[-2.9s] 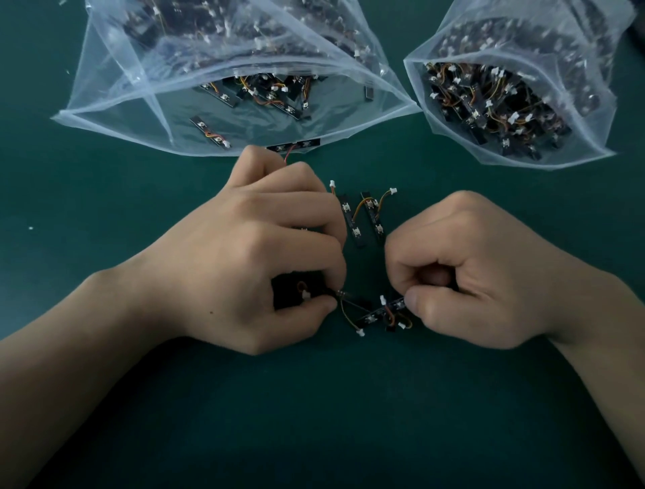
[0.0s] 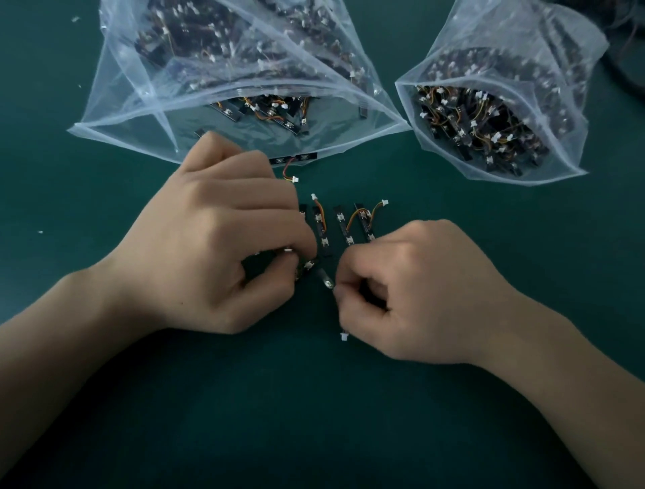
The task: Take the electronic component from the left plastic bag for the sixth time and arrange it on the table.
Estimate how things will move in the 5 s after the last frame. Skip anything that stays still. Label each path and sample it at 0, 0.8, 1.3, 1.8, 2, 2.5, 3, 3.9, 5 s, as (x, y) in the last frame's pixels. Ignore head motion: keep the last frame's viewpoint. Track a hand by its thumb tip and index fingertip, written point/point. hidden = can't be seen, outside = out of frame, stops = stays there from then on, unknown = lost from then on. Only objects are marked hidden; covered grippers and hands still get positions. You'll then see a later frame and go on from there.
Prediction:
black circuit strip with orange wire: (305, 267) (289, 301) (293, 316) (270, 306) stops
black circuit strip with orange wire: (326, 279) (329, 307) (308, 292) (303, 288) stops
black circuit strip with orange wire: hidden (274, 221) (274, 221) (274, 221) (274, 221) (266, 238) (271, 231) (278, 231) (276, 238)
black circuit strip with orange wire: (302, 212) (302, 212) (302, 212) (302, 212) (302, 212) (302, 212) (299, 225) (295, 232) (292, 234)
left hand: (294, 269)/(303, 263) (299, 302)/(293, 292) (268, 288)/(276, 304) (251, 265)/(268, 263) (244, 247)/(274, 233) (264, 256)/(285, 238) (256, 240)/(270, 247) (259, 246)/(277, 245) (260, 245)/(274, 243)
right hand: (345, 290)/(361, 299) (338, 303)/(354, 294) (334, 289)/(325, 275) (327, 296)/(322, 270) (326, 303)/(316, 277) (326, 309)/(312, 277) (322, 300)/(313, 250) (318, 299)/(317, 248) (317, 299)/(312, 251)

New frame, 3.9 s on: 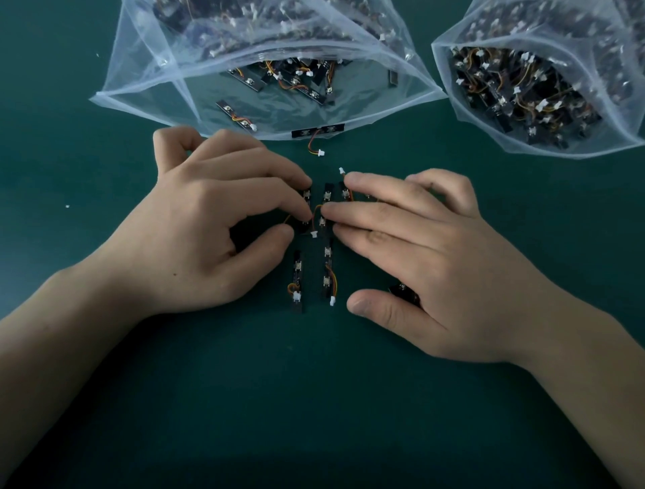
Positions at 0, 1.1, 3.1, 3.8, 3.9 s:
black circuit strip with orange wire: (306, 205) (304, 213) (303, 221) stops
right hand: (347, 278)/(343, 225) (346, 277)/(338, 228) (390, 264)/(417, 270) (349, 311)/(374, 281) (341, 322)/(367, 286)

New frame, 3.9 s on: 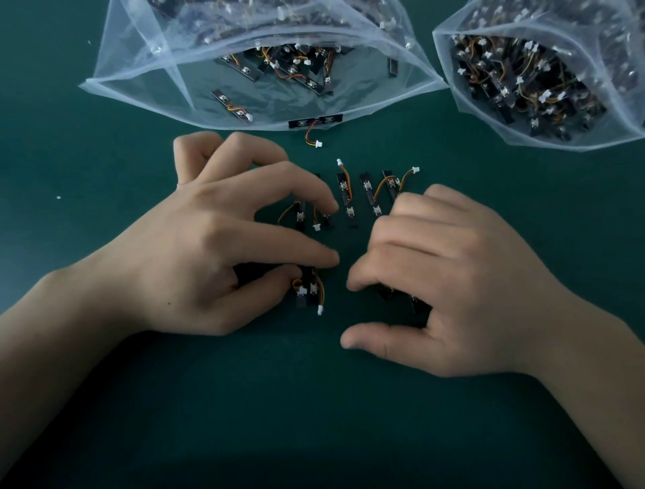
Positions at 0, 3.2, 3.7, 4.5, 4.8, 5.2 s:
black circuit strip with orange wire: hidden (417, 267) (393, 257) (387, 255) stops
black circuit strip with orange wire: (315, 121) (315, 121) (315, 121) (315, 121) (320, 116) (409, 178)
right hand: (338, 315)/(365, 280) (421, 294)/(412, 263) (401, 285)/(393, 246) (431, 189)/(413, 191) (436, 183)/(413, 191) (409, 192)/(412, 154)

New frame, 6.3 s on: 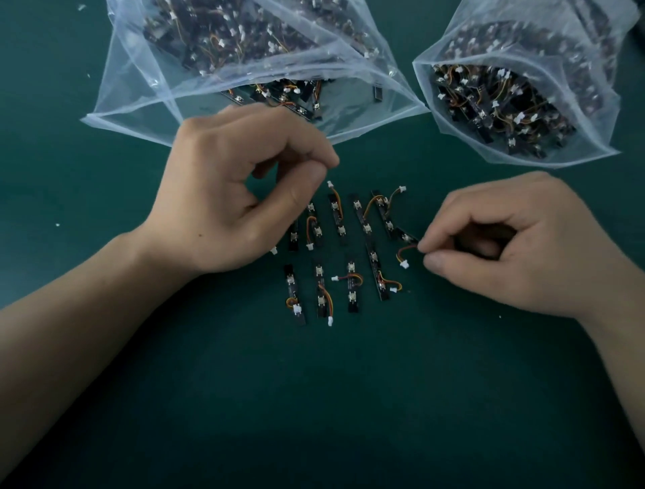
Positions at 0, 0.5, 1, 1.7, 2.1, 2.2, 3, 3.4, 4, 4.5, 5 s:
black circuit strip with orange wire: (408, 239) (413, 255) (413, 261) (406, 273) stops
left hand: (304, 157)/(317, 162) (304, 164)/(315, 176) (303, 162)/(316, 173) (307, 166)/(317, 175) (276, 155)/(286, 175) (256, 158)/(256, 180) (233, 232)/(206, 229) (234, 238)/(212, 234) (242, 228)/(234, 232) (248, 219)/(240, 229) (249, 216)/(242, 226)
right hand: (425, 261)/(425, 258) (438, 274)/(419, 273) (436, 280)/(417, 279) (425, 287)/(391, 263) (419, 292)/(396, 266) (418, 293)/(397, 266) (420, 268)/(405, 248) (421, 243)/(415, 236) (420, 226)/(418, 228) stops

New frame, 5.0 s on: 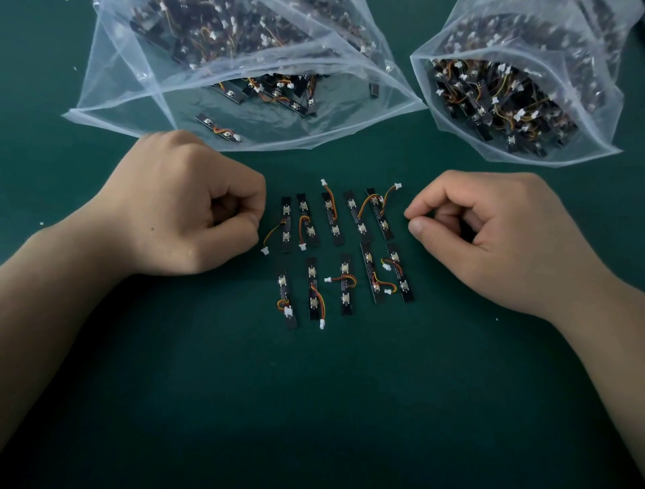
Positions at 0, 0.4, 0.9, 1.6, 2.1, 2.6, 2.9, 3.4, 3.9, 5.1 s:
black circuit strip with orange wire: (286, 297) (286, 297) (286, 297) (286, 297) (286, 297) (286, 297) (286, 297) (286, 297) (286, 297) (311, 303)
black circuit strip with orange wire: (400, 272) (400, 272) (400, 272) (400, 272) (400, 272) (400, 272) (413, 349) (418, 320) (396, 247) hidden
black circuit strip with orange wire: (286, 223) (290, 225) (323, 230) (331, 225) (332, 237) (257, 255) (266, 272) (260, 284) (253, 298) (280, 297)
black circuit strip with orange wire: (307, 220) (307, 220) (334, 231) (377, 193) (397, 202) (426, 265) (413, 250) (413, 250) hidden hidden
black circuit strip with orange wire: (333, 218) (333, 218) (348, 227) hidden hidden hidden hidden hidden hidden hidden
black circuit strip with orange wire: (380, 213) (380, 213) (374, 224) hidden hidden hidden hidden hidden hidden hidden
left hand: (240, 215)/(232, 225) (265, 205)/(280, 212) (318, 204)/(312, 195) (297, 190)/(308, 189) (302, 223)/(305, 222) (236, 265)/(214, 252) (249, 287)/(232, 269) (250, 275)/(232, 270) (246, 278)/(233, 275) (261, 295)/(264, 289)
right hand: (418, 225)/(415, 228) (419, 211)/(399, 205) (388, 208)/(348, 196) (412, 176)/(389, 174) (424, 189)/(404, 187) (439, 259)/(418, 251) (436, 355)/(405, 240) (423, 329)/(432, 313) (398, 256)/(428, 266) (421, 221)/(460, 249)

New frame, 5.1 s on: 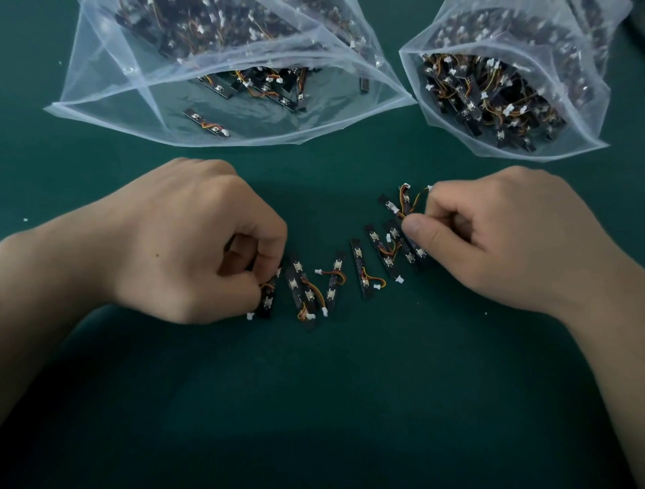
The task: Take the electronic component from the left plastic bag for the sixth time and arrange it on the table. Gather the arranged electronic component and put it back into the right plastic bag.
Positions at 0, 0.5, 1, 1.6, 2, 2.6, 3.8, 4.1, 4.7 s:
black circuit strip with orange wire: (269, 292) (299, 288) (299, 285) hidden hidden hidden hidden hidden hidden
bunch of black wired circuit strips: hidden hidden hidden (373, 278) (380, 261) (354, 248) (480, 100) hidden hidden
left hand: (249, 290)/(253, 285) (279, 296)/(286, 254) (281, 289)/(338, 242) (338, 282)/(356, 249) (356, 260)/(351, 246) (327, 208)/(336, 210) (329, 222)/(335, 227) (333, 222)/(338, 226) (343, 225)/(345, 229)
right hand: (410, 215)/(450, 243) (404, 226)/(426, 225) (425, 223)/(412, 210) (319, 341)/(405, 266) (340, 281)/(381, 253) (359, 256)/(360, 234) (485, 123)/(495, 85) (456, 147)/(459, 145) (492, 89)/(482, 82)

